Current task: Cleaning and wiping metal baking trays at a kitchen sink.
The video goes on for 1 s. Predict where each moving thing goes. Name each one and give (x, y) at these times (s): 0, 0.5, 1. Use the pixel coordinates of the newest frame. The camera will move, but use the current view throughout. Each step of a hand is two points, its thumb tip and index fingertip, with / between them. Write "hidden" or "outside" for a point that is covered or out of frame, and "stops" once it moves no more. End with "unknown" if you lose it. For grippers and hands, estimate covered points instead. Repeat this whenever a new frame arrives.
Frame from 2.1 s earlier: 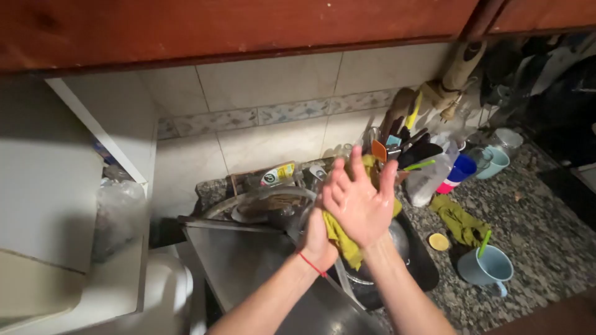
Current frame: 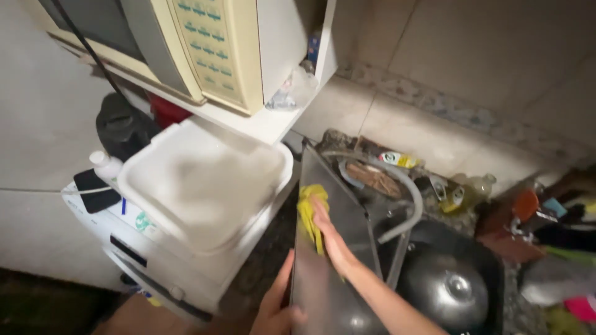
clean metal baking tray: (331, 261) (338, 288) (347, 288)
yellow cleaning cloth: (312, 212) (371, 305) outside
left hand: (301, 313)/(297, 258) (304, 318)/(299, 263) (304, 290)/(299, 256)
right hand: (318, 215)/(313, 197) (370, 329)/(375, 306) outside/(320, 330)

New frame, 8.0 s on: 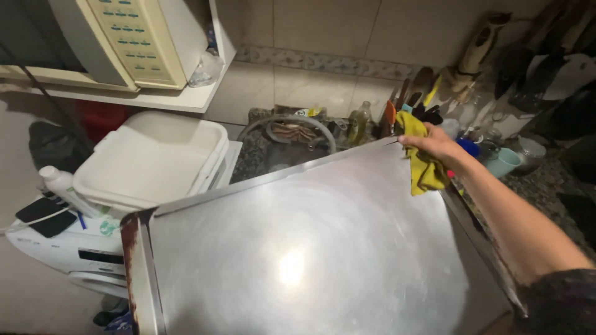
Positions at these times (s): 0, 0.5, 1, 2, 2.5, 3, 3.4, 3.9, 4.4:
clean metal baking tray: (312, 265) (259, 249) (195, 214) (141, 202) (166, 175) stops
yellow cleaning cloth: (421, 158) (403, 201) (267, 198) (251, 209) (450, 310) (537, 221) (520, 211) stops
right hand: (400, 141)/(410, 136) (399, 191)/(397, 191) (258, 190)/(267, 180) (250, 192)/(250, 184) (444, 302)/(448, 292) (557, 212)/(548, 215) (581, 216)/(566, 213) outside outside

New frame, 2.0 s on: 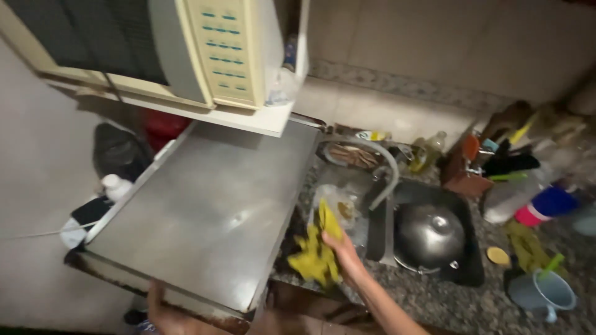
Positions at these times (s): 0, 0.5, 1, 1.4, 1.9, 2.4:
clean metal baking tray: (210, 214) (238, 191) stops
yellow cleaning cloth: (319, 249) outside outside outside stops
right hand: (326, 235)/(324, 223) outside outside outside outside outside

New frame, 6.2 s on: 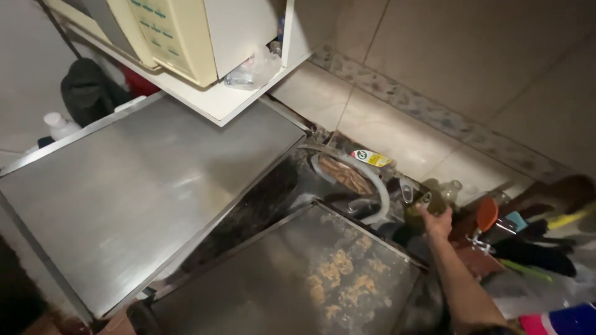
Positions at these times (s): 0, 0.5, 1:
yellow dish soap bottle: (428, 205) (405, 207) (394, 229)
right hand: (417, 205)/(442, 202) (416, 208)/(419, 192) (397, 223)/(379, 213)

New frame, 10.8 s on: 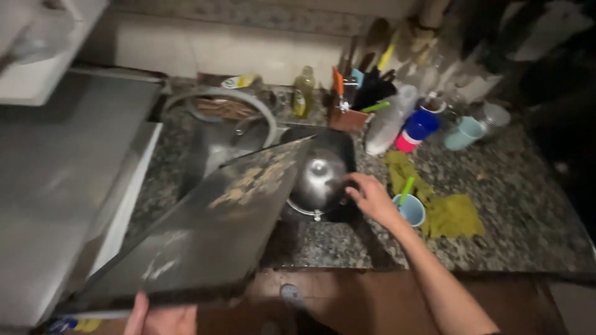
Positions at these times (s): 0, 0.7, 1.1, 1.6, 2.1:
metal baking tray with food residue: hidden (211, 219) (221, 209) stops
right hand: (346, 190)/(344, 179) (313, 236)/(309, 215) (316, 251)/(312, 229) (435, 200)/(432, 182) (454, 198)/(460, 175)

